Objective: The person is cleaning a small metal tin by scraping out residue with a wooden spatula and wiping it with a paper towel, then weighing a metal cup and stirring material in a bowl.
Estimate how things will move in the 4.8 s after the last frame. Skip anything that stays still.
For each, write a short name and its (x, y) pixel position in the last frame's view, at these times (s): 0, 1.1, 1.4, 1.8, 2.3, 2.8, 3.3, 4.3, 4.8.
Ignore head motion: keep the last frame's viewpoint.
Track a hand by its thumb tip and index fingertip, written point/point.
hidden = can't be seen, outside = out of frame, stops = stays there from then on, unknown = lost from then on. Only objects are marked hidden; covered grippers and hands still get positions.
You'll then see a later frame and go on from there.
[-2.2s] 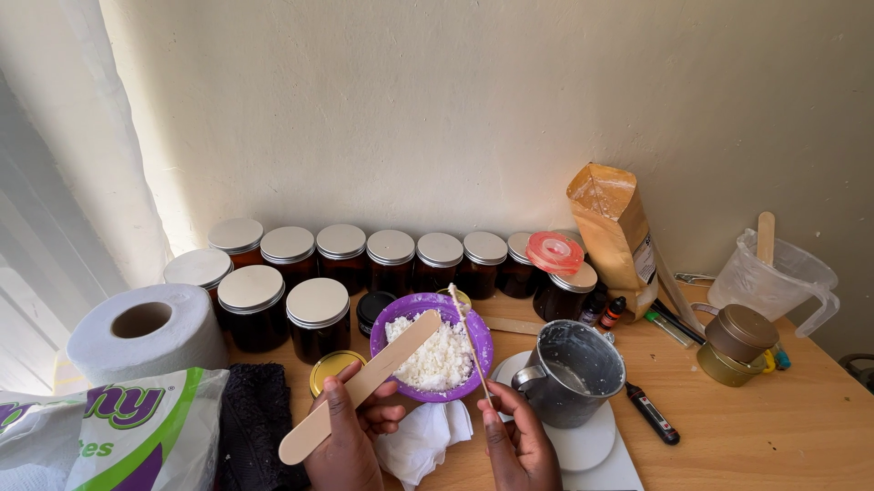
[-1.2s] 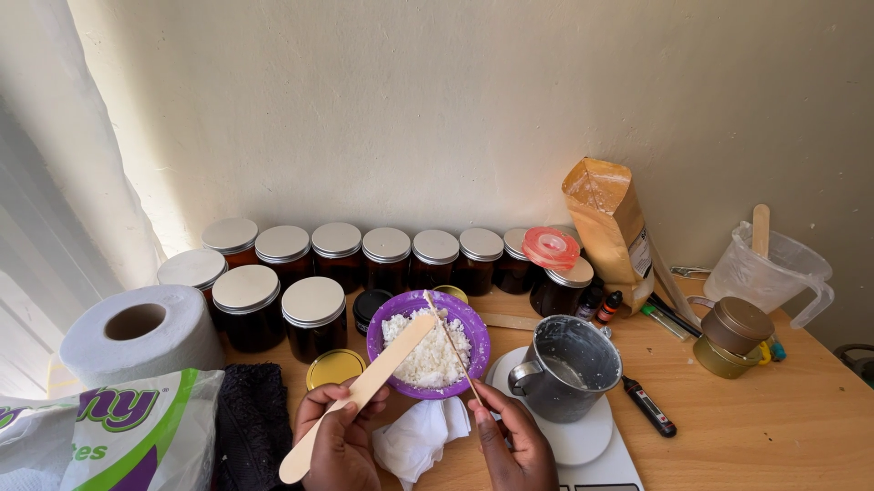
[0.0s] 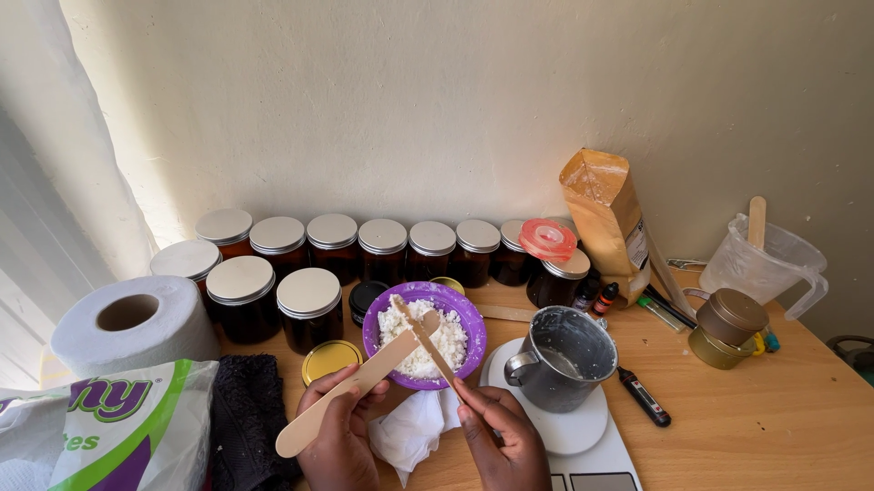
wooden spatula: (359, 383) (360, 387) (359, 377) (364, 389) (374, 404) (359, 400) (358, 382) (359, 372) (349, 372)
wooden spatula with wax residue: (436, 357) (440, 352) (468, 342) (438, 357) (463, 349) (470, 356) (458, 362) (472, 359) (452, 361)
left hand: (353, 390)/(353, 374) (351, 398)/(352, 375) (348, 383)/(354, 361) (343, 395)/(356, 398) (315, 388)/(355, 411) (320, 407)/(348, 392) (329, 372)/(362, 365) (330, 371)/(354, 362) (342, 374)/(345, 369)
right hand: (463, 411)/(456, 378) (468, 407)/(464, 373) (485, 400)/(485, 367) (470, 413)/(461, 379) (491, 398)/(482, 371) (499, 394)/(489, 370) (491, 394)/(472, 374) (490, 409)/(496, 366) (498, 443)/(463, 385)

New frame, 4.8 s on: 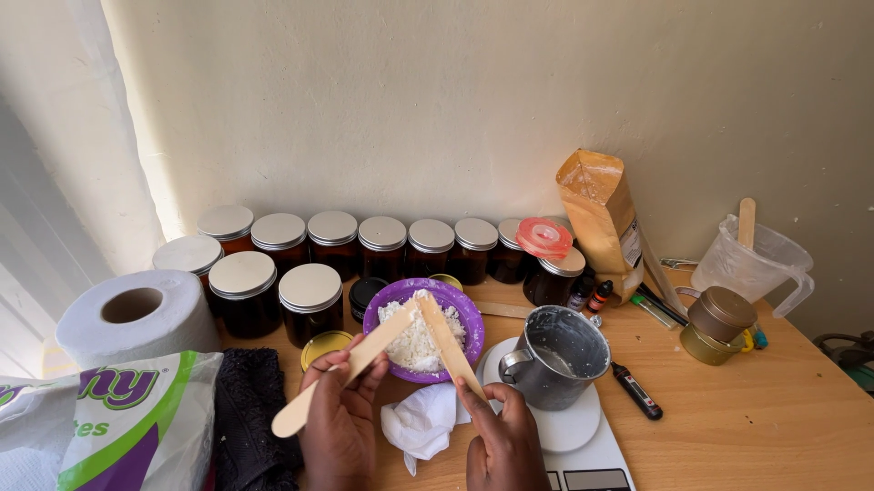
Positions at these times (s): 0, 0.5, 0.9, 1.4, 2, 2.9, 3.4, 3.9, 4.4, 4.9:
wooden spatula: (350, 366) (345, 363) (356, 377) (350, 366) (349, 368) (346, 355) (326, 357) (374, 377) (335, 343) (371, 369)
wooden spatula with wax residue: (451, 355) (451, 358) (455, 356) (450, 358) (461, 349) (457, 357) (474, 350) (468, 339) stops
left hand: (343, 367)/(346, 363) (335, 365)/(339, 361) (357, 371)/(359, 370) (339, 372)/(340, 366) (340, 373)/(342, 367) (332, 358)/(331, 355) (317, 360)/(317, 356) (367, 370)/(376, 369) (321, 348)/(323, 347) (366, 360)/(376, 360)
right hand: (495, 434)/(461, 378) (506, 447)/(468, 389) (498, 436)/(466, 382) (510, 444)/(470, 389) (491, 418)/(483, 383) (492, 389)/(473, 387) (501, 392)/(486, 379) (478, 400)/(482, 358) stops

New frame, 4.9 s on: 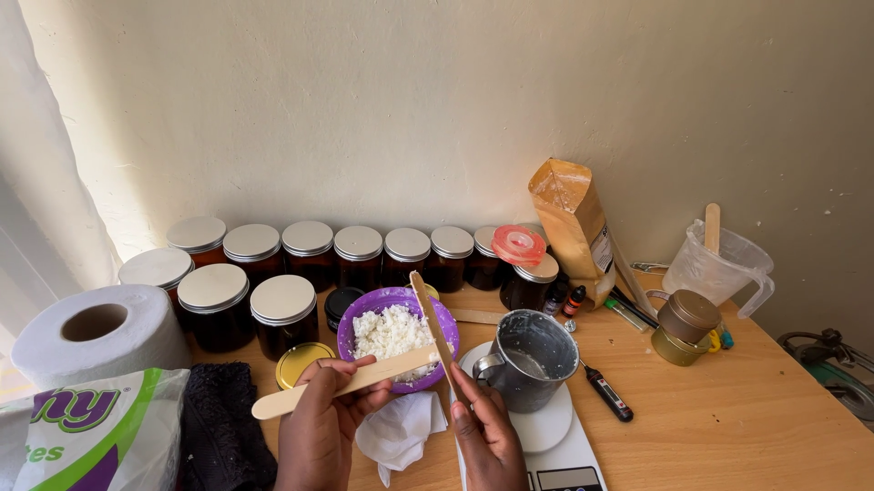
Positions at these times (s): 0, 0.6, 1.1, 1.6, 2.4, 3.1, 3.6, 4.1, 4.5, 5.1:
wooden spatula: (347, 381) (326, 363) (315, 365) (323, 349) (306, 353) (345, 385) (312, 379) (337, 383) (300, 360) (294, 357)
wooden spatula with wax residue: (441, 346) (417, 357) (430, 358) (428, 359) (414, 354) (441, 347) (449, 348) (429, 357) (425, 365) (399, 388)
left hand: (342, 372)/(352, 372) (313, 360)/(316, 359) (307, 355)/(314, 357) (306, 352)/(308, 350) (293, 356)/(294, 354) (339, 377)/(347, 376) (306, 367)/(314, 368) (332, 372)/(338, 373) (291, 361)/(290, 358) (297, 348)/(294, 340)
right hand: (458, 405)/(456, 365) (440, 419)/(438, 378) (467, 405)/(447, 378) (464, 402)/(444, 386) (446, 411)/(439, 371) (453, 405)/(462, 365) (457, 405)/(464, 378) (444, 416)/(445, 376) (446, 417)/(445, 379) (420, 428)/(422, 395)

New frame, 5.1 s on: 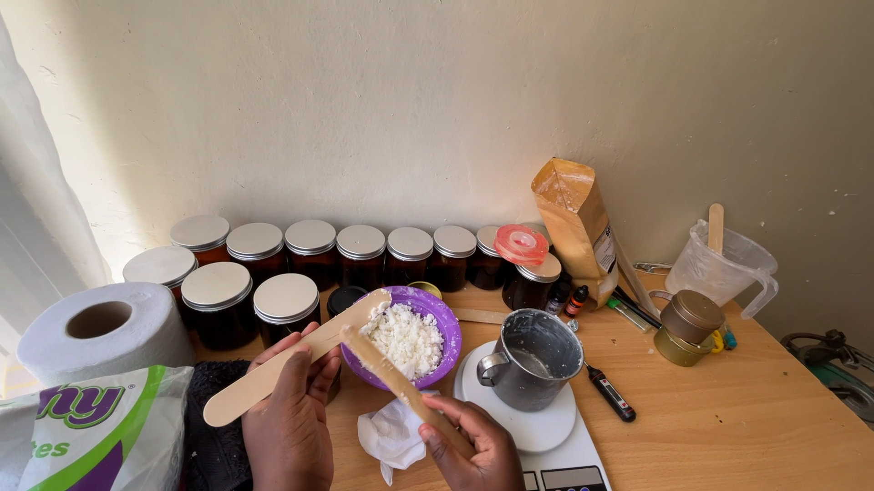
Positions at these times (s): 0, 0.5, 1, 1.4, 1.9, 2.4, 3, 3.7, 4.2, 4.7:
wooden spatula: (298, 357) (293, 357) (304, 362) (312, 363) (311, 363) (319, 364) (312, 363) (329, 371) (312, 352) (298, 350)
wooden spatula with wax residue: (403, 389) (412, 378) (426, 362) (428, 364) (445, 354) (414, 367) (435, 363) (438, 347) (441, 349) (439, 377)
left hand: (300, 348)/(298, 340) (290, 348)/(289, 344) (300, 357)/(295, 351) (313, 358)/(311, 350) (306, 348)/(306, 344) (319, 370)/(323, 350) (312, 368)/(329, 369) (339, 385)/(343, 414) (309, 365)/(293, 378) (293, 357)/(282, 360)
right hand: (424, 428)/(426, 396) (433, 419)/(434, 387) (442, 413)/(445, 380) (442, 413)/(450, 382) (457, 404)/(459, 374) (436, 419)/(435, 387) (453, 401)/(451, 374) (459, 403)/(453, 373) (469, 398)/(451, 377) (456, 415)/(463, 373)

